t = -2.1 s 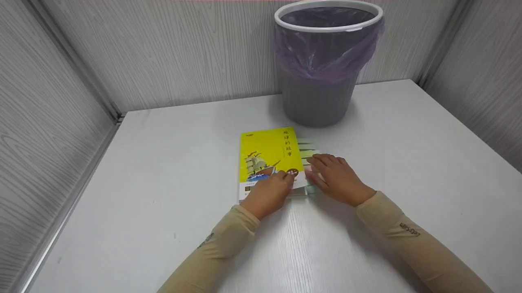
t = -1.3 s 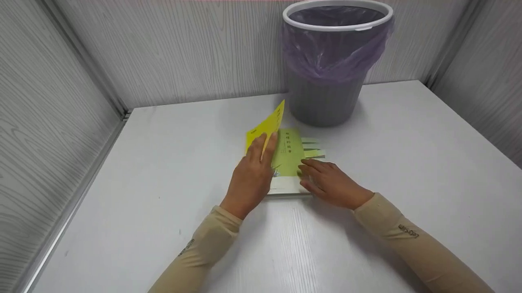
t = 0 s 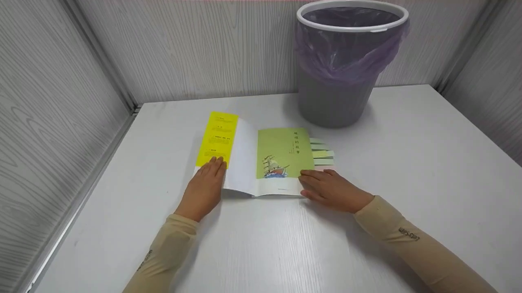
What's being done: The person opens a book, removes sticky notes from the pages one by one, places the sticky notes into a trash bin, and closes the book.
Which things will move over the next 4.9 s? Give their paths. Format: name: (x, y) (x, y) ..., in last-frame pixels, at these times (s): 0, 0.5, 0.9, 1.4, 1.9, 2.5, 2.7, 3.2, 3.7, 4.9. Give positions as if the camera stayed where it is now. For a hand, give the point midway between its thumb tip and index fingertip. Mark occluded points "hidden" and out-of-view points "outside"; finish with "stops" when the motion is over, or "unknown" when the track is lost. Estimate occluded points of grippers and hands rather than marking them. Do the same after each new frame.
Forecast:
left hand: (218, 168) (218, 174) (220, 178) (226, 174) (250, 183) (252, 183) (255, 183) (255, 183) (257, 184) (254, 176)
right hand: (298, 182) (298, 183) (300, 184) (303, 186) (310, 188) (306, 170) (305, 169) (303, 175) (300, 170) (312, 163)

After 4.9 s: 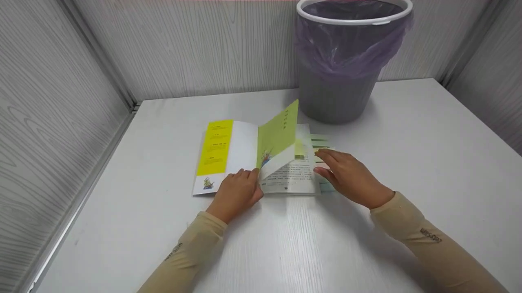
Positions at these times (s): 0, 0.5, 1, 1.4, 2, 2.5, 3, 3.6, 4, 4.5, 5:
left hand: (254, 174) (234, 155) (224, 148) (221, 152) (238, 175) (247, 179) (249, 181) (251, 184) (254, 183) (255, 183) (255, 179)
right hand: (313, 160) (302, 176) (299, 178) (299, 181) stops

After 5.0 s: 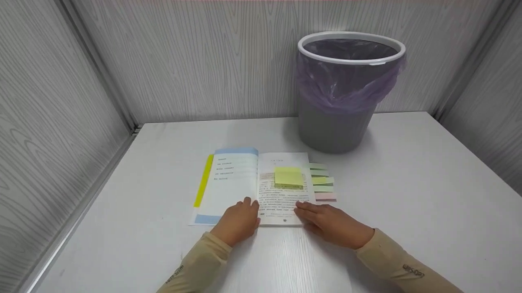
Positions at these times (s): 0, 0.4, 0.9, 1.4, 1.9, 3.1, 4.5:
square yellow sticky note: (288, 177) (288, 177) (288, 177) (288, 177) (288, 177) (286, 173) (290, 161)
left hand: (254, 208) (253, 208) (253, 208) (253, 208) (247, 207) (232, 209) (232, 209)
right hand: (298, 214) (299, 214) (298, 215) (299, 212) (294, 185) (291, 177) (298, 158)

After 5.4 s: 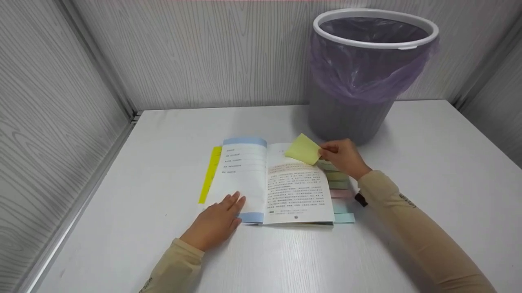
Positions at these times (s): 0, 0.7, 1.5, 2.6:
square yellow sticky note: (303, 150) (311, 142) (325, 139) (395, 29)
right hand: (314, 147) (320, 144) (334, 142) (417, 37)

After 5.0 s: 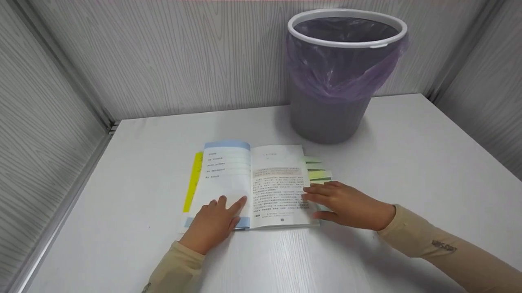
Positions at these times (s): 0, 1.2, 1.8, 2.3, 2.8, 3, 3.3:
pale green sticky tab: (312, 160) (308, 159) (307, 159) (310, 164) (333, 149) (349, 121) (369, 68)
right hand: (306, 203) (305, 156) (305, 157) (309, 159) (331, 146) (351, 115) (373, 66)

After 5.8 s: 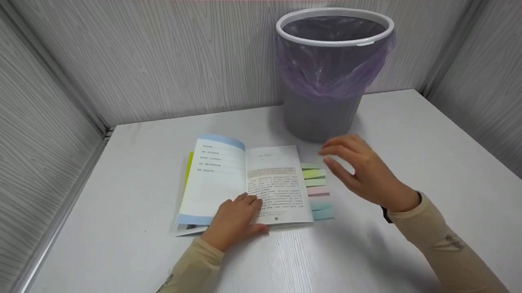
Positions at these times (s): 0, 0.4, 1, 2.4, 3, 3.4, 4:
left hand: (262, 214) (260, 211) (245, 197) (231, 203) (250, 209) stops
right hand: (319, 157) (310, 190) (311, 210) (308, 215) (309, 215) (312, 211) (314, 207)

